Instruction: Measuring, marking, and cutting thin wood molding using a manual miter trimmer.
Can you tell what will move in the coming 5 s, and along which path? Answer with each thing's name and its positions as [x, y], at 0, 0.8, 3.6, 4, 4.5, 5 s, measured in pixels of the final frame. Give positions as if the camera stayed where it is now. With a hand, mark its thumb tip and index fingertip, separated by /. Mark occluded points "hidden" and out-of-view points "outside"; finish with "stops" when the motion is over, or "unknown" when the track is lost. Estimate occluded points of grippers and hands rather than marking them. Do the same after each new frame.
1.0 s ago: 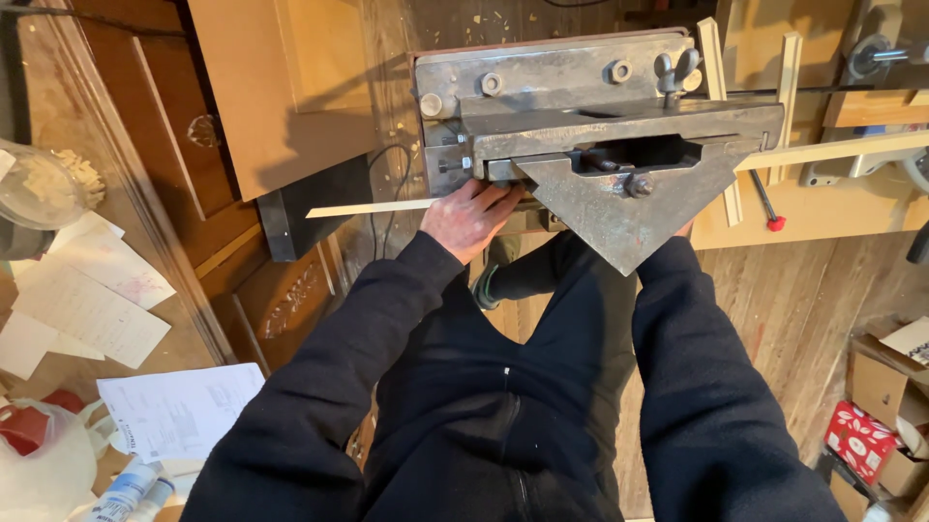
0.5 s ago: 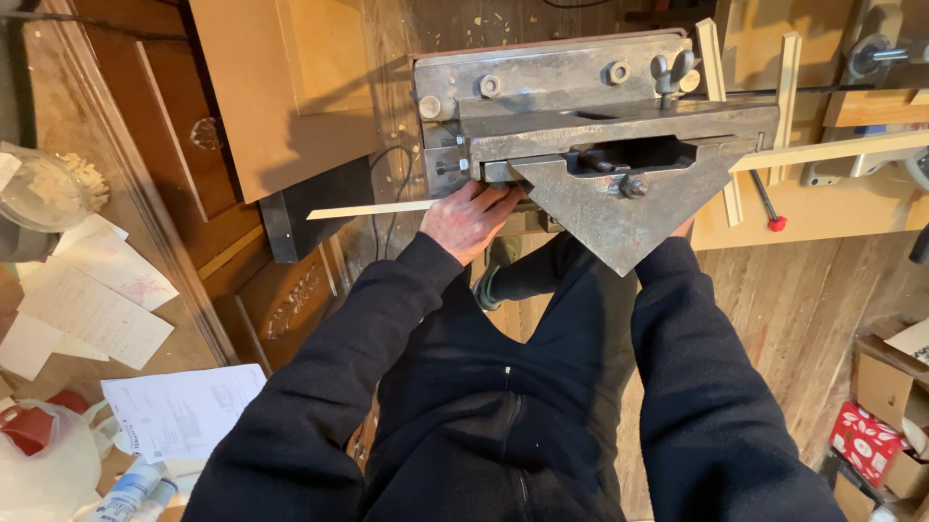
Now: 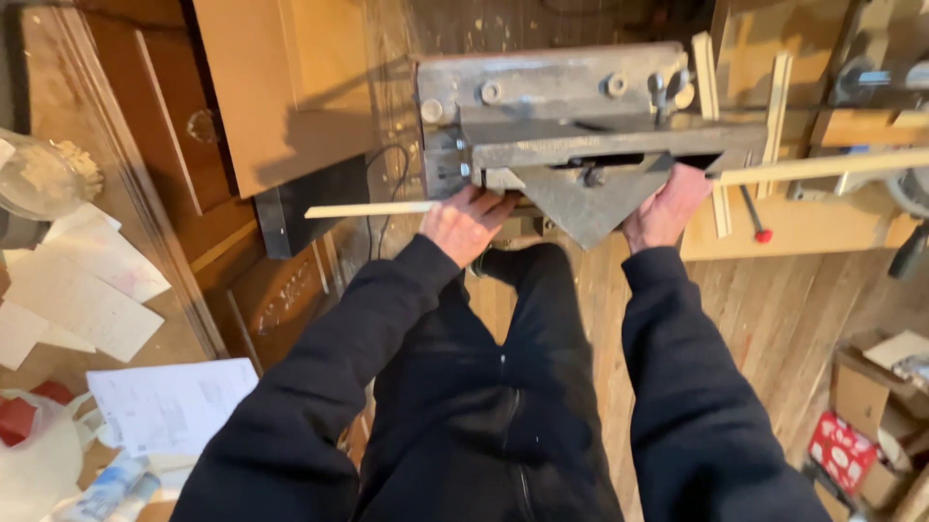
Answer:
short mitered wood molding piece: [411, 207] [427, 209] outside hidden hidden hidden
short mitered wood molding piece: [711, 123] [711, 123] outside outside outside outside
long thin wood molding strip: [820, 167] [883, 178] outside stops
right hand: [665, 174]/[673, 163] [708, 183]/[682, 156] outside unknown

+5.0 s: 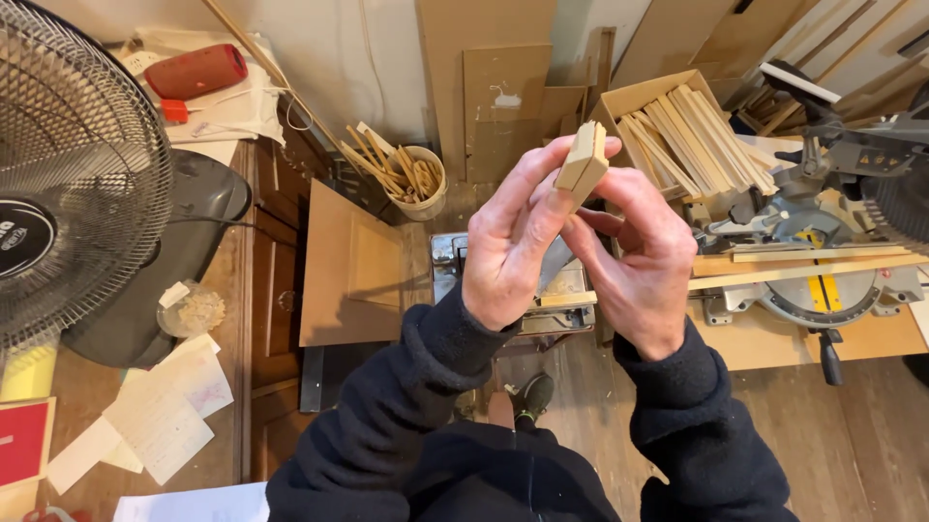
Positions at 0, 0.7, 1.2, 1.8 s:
short mitered wood molding piece: [572, 174] [546, 177] [527, 178] [537, 188]
short mitered wood molding piece: [586, 180] [560, 181] [541, 178] [551, 189]
left hand: [560, 194]/[580, 148] [549, 195]/[566, 154] [561, 183]/[550, 140] [566, 191]/[567, 161]
right hand: [561, 219]/[573, 172] [545, 221]/[568, 180] [532, 225]/[555, 185] [520, 265]/[520, 250]

